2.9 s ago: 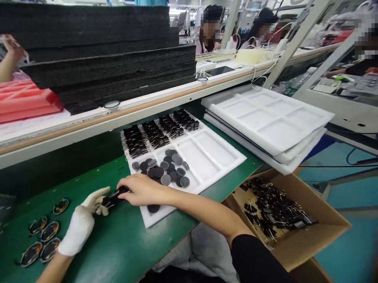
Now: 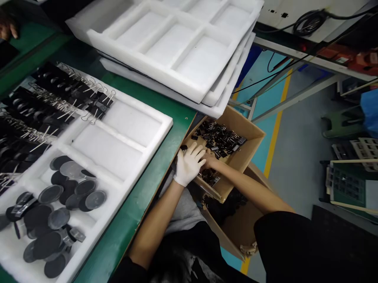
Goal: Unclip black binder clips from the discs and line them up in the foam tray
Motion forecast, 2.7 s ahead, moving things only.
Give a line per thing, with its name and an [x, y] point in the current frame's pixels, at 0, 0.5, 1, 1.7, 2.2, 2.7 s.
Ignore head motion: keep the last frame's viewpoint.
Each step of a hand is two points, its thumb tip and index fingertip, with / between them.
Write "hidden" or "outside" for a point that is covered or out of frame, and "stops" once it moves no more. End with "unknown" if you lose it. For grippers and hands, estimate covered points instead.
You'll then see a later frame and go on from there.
handful of black binder clips: hidden hidden [213, 143] outside hidden hidden
left hand: [181, 148]/[197, 142] [181, 149]/[198, 145] [194, 145]/[198, 138] outside unknown

